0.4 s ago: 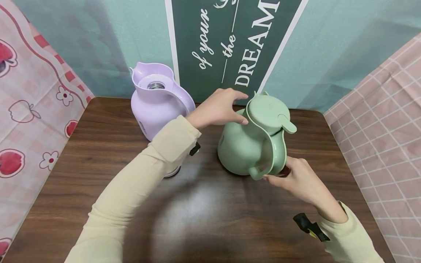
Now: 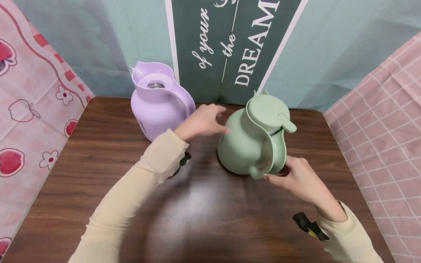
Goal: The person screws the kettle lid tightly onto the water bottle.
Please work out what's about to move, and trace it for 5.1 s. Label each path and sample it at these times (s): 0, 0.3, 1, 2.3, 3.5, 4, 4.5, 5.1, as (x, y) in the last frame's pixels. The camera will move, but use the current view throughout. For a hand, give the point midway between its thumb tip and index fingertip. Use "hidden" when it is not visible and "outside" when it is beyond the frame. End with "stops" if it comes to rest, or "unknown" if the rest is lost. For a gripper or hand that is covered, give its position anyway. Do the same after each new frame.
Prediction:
green thermos kettle with lid: (253, 140) (254, 140) (253, 140) (254, 140) (262, 128) (268, 121) (271, 116) (273, 113)
left hand: (232, 120) (227, 137) (228, 153) (233, 152) (243, 139) (248, 131) (253, 125) (253, 119)
right hand: (272, 175) (273, 174) (273, 175) (272, 175) (280, 159) (286, 149) (289, 141) (292, 135)

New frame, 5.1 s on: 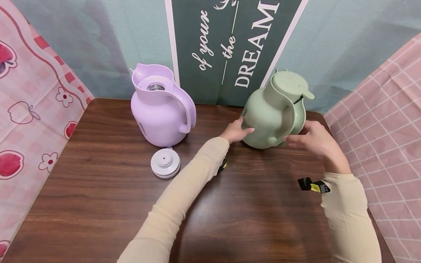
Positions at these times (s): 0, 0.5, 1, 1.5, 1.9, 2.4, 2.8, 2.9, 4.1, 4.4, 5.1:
right hand: (292, 136) (294, 134) (294, 134) (293, 133) (295, 135) (293, 147) (280, 156) (277, 156) (251, 158) (245, 159) (237, 161)

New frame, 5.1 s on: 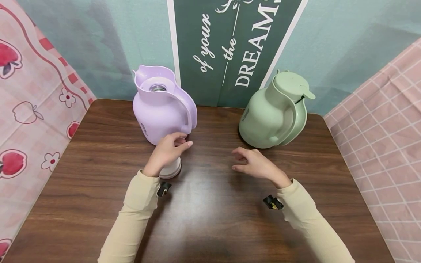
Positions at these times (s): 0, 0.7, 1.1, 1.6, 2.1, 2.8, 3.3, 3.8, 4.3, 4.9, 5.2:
purple thermos kettle: (163, 110) (163, 110) (163, 110) (163, 110) (163, 110) (166, 109) (172, 109) (178, 110) (186, 112) (197, 117) (199, 118)
left hand: (192, 140) (193, 119) (198, 119) (197, 119) (197, 119) (197, 120) (201, 123) (204, 128) (211, 133) (218, 143) (218, 145)
right hand: (237, 162) (232, 161) (233, 162) (234, 164) (234, 162) (235, 161) (237, 160) (237, 156) (238, 151) stops

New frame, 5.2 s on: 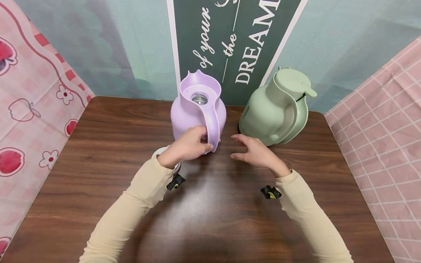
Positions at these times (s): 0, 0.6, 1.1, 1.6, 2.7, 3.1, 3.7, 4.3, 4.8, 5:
purple thermos kettle: (198, 116) (199, 117) (199, 116) (201, 117) (213, 127) (216, 130) (219, 131) stops
left hand: (218, 144) (216, 148) (213, 149) (213, 151) (218, 167) (221, 169) (224, 172) (224, 174) (213, 164) (204, 161)
right hand: (236, 147) (235, 145) (236, 145) (235, 145) (237, 142) (240, 145) (243, 147) (243, 148) (246, 157) (246, 161)

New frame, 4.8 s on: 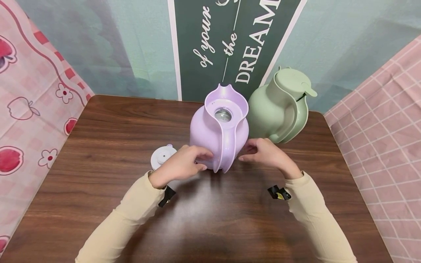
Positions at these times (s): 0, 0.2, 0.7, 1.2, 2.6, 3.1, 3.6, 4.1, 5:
purple and white kettle lid: (164, 158) (164, 158) (164, 158) (164, 158) (169, 160) (169, 160) (169, 160) (169, 157) (166, 137)
left hand: (213, 163) (204, 160) (182, 152) (176, 157) (176, 158) (176, 158) (176, 161) (173, 155) (169, 136)
right hand: (246, 157) (246, 160) (241, 166) (233, 169) (227, 171) stops

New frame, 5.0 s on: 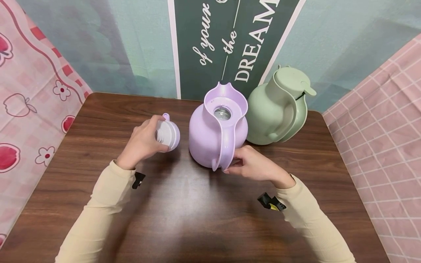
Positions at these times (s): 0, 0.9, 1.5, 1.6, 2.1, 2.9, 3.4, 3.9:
purple and white kettle lid: (166, 135) (172, 107) (188, 82) (193, 79) (213, 78) (227, 87) (229, 95) (228, 97)
left hand: (168, 135) (172, 107) (187, 82) (192, 78) (211, 76) (224, 86) (226, 93) (226, 96)

